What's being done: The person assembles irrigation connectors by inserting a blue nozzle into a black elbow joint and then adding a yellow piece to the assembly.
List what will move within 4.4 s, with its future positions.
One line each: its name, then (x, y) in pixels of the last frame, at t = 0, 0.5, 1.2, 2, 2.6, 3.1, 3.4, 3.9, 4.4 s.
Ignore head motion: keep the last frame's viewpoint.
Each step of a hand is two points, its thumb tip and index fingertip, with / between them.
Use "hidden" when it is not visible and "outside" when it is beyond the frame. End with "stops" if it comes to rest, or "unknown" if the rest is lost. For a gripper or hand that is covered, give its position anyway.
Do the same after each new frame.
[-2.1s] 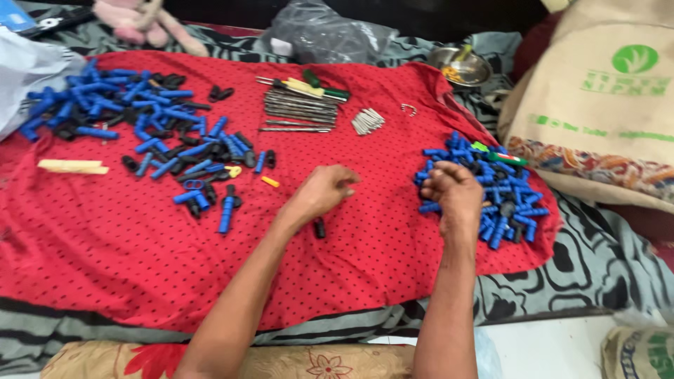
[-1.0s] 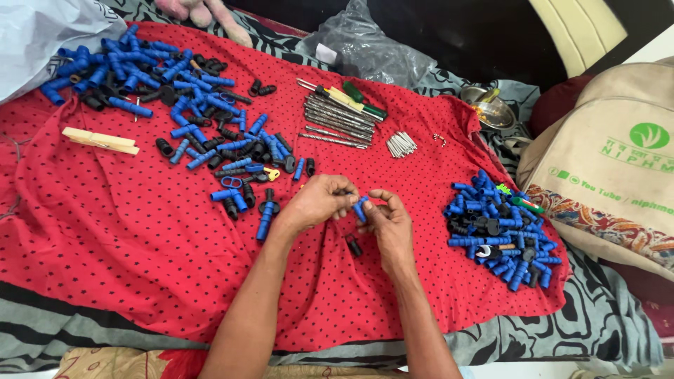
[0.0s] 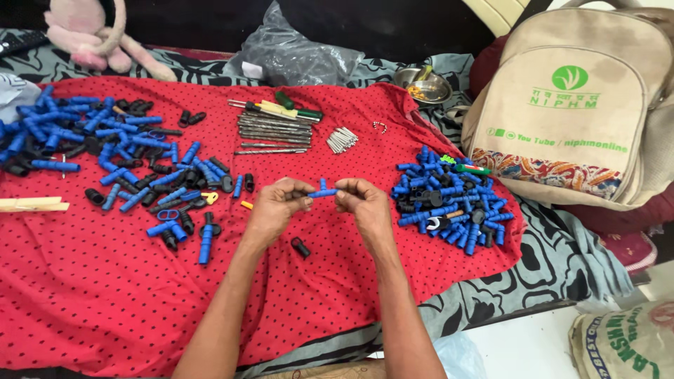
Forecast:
blue T-shaped connector: (322, 192) (398, 188) hidden hidden hidden hidden hidden hidden hidden
black elbow joint: (300, 247) (300, 247) (300, 247) (300, 247) (303, 251) (304, 219) (321, 209) (332, 199) (352, 193)
left hand: (309, 201)/(312, 191) (383, 194)/(386, 189) (402, 200)/(411, 193) (397, 202)/(407, 194) (302, 244)/(307, 233) (303, 230)/(306, 225) (315, 215)/(320, 207) (326, 203)/(329, 196) (348, 197)/(348, 189)
right hand: (342, 194)/(338, 186) (412, 184)/(412, 177) (443, 185)/(443, 177) (431, 185)/(431, 178) (334, 229)/(331, 229) (311, 220)/(305, 211) (327, 200)/(321, 200) (339, 196)/(339, 195) (361, 191)/(357, 183)

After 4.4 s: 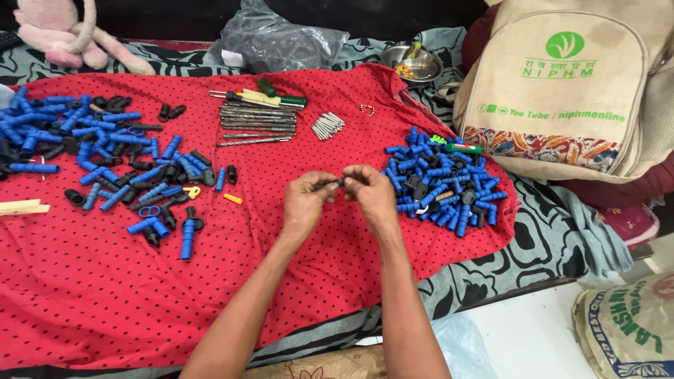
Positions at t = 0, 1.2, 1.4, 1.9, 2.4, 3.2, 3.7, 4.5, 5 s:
black elbow joint: (232, 175) (232, 175) (232, 175) (232, 175) (246, 187) (269, 209) (271, 206) (280, 190) (298, 185)
small blue nozzle: (220, 179) (220, 179) (220, 179) (220, 179) (228, 192) (243, 217) (239, 226) stops
left hand: (336, 186)/(335, 178) (390, 183)/(395, 174) (377, 186)/(382, 178) (271, 179)/(270, 173) (221, 183)/(223, 172) (251, 225)/(271, 195) (261, 207)/(265, 200) (271, 192)/(275, 183) (291, 185)/(295, 177)
right hand: (348, 179)/(344, 171) (417, 173)/(417, 166) (411, 174)/(411, 167) (338, 187)/(334, 182) (253, 230)/(251, 222) (264, 217)/(265, 199) (269, 212)/(271, 198) (280, 195)/(282, 183) (303, 176)/(301, 175)

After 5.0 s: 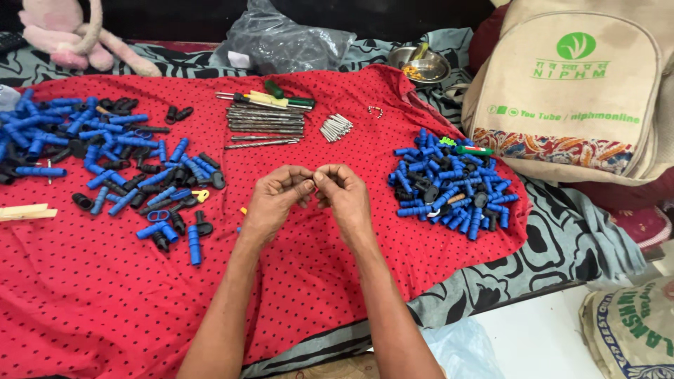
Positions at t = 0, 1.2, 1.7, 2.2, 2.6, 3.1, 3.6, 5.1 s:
black elbow joint: (315, 184) (427, 173) hidden hidden hidden hidden hidden hidden
small blue nozzle: (257, 225) (257, 225) (257, 225) (236, 234) (250, 218) (259, 217) (272, 197) hidden
small yellow plug: (243, 211) (243, 211) (235, 216) (226, 221) (224, 215) stops
left hand: (308, 184)/(311, 176) (416, 177)/(420, 167) (297, 198)/(296, 185) (243, 224)/(249, 213) (245, 219)/(251, 216) (257, 216)/(259, 211) (272, 201)/(276, 198) (391, 177)/(395, 165)
right hand: (320, 174)/(318, 173) (446, 173)/(444, 165) (393, 173)/(388, 168) (253, 241)/(249, 230) (263, 221)/(257, 217) (267, 220)/(267, 212) (286, 197)/(284, 195) (444, 178)/(443, 170)

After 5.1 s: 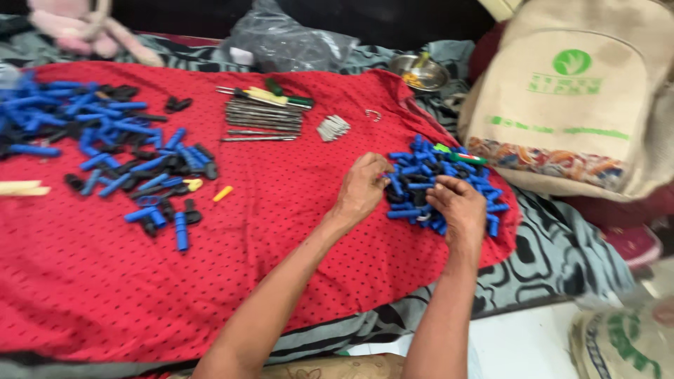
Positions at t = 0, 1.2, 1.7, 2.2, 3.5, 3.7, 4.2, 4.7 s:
thin black tube connector: hidden hidden hidden (234, 194) (252, 201) (253, 195) (273, 184) (352, 174)
handful of blue and black connectors: (172, 168) (188, 171) (216, 213) (194, 218) (170, 217) stops
left hand: (386, 182)/(391, 171) (205, 148)/(171, 133) (242, 198)/(246, 189) (227, 210)/(231, 183) (247, 209)/(251, 198) (248, 201)/(255, 192) (264, 186)/(267, 176) (341, 179)/(342, 173)
right hand: (439, 187)/(438, 179) (248, 198)/(250, 190) (246, 211)/(244, 192) (269, 237)/(270, 230) (273, 195)/(267, 210) (273, 196)/(267, 200) (288, 188)/(286, 182) (366, 175)/(366, 167)

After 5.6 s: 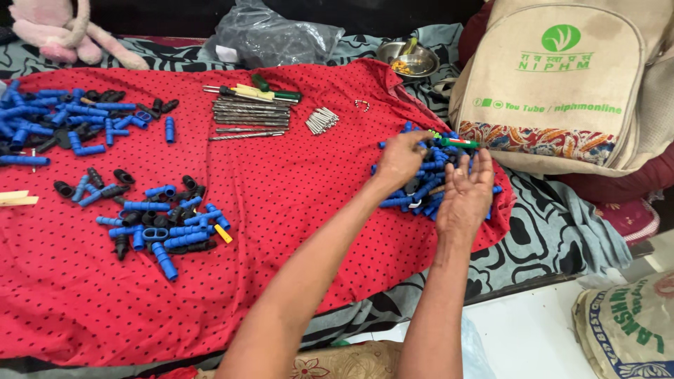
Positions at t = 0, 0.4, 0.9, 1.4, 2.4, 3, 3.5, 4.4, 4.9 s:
small yellow plug: (223, 234) (213, 237) (201, 242) (236, 211) (255, 192) (295, 172) (383, 161) hidden hidden
left hand: (425, 149)/(430, 132) (293, 167)/(295, 158) (232, 194)/(239, 188) (236, 191)/(242, 198) (242, 191)/(249, 187) (285, 177)/(289, 172) (380, 165)/(383, 160) (254, 172)/(256, 167) (262, 191)/(262, 184)
right hand: (456, 172)/(484, 151) (404, 161)/(409, 146) (208, 250)/(205, 227) (245, 217)/(242, 205) (268, 187)/(261, 194) (304, 173)/(302, 163) (389, 162)/(391, 153) (340, 180)/(346, 165) (344, 206)/(338, 202)

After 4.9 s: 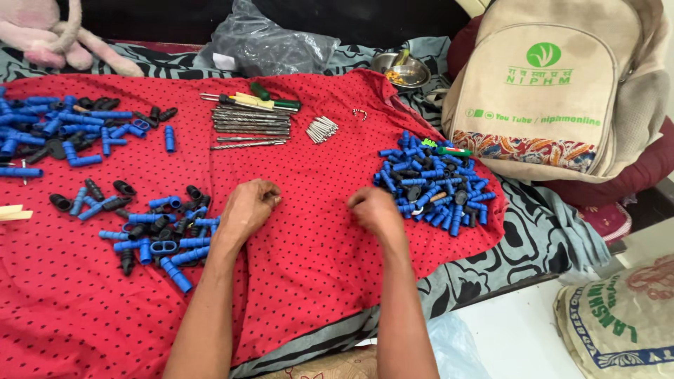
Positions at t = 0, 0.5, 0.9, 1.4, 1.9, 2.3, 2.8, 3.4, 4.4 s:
blue straight connector: (230, 232) (230, 232) (230, 232) (228, 230) (243, 200) (255, 190) (259, 190) (285, 182) (406, 163)
left hand: (277, 199)/(276, 192) (279, 199)/(276, 191) (236, 205)/(234, 198) (218, 212)/(220, 200) (235, 206)/(239, 194) (248, 192)/(252, 185) (257, 193)/(260, 184) (281, 187)/(281, 174) (404, 169)/(408, 156)
right hand: (357, 213)/(350, 209) (398, 176)/(401, 163) (273, 225)/(270, 217) (226, 247)/(229, 220) (256, 205)/(252, 196) (267, 197)/(266, 183) (277, 183)/(272, 183) (295, 187)/(296, 176) (432, 169)/(449, 152)

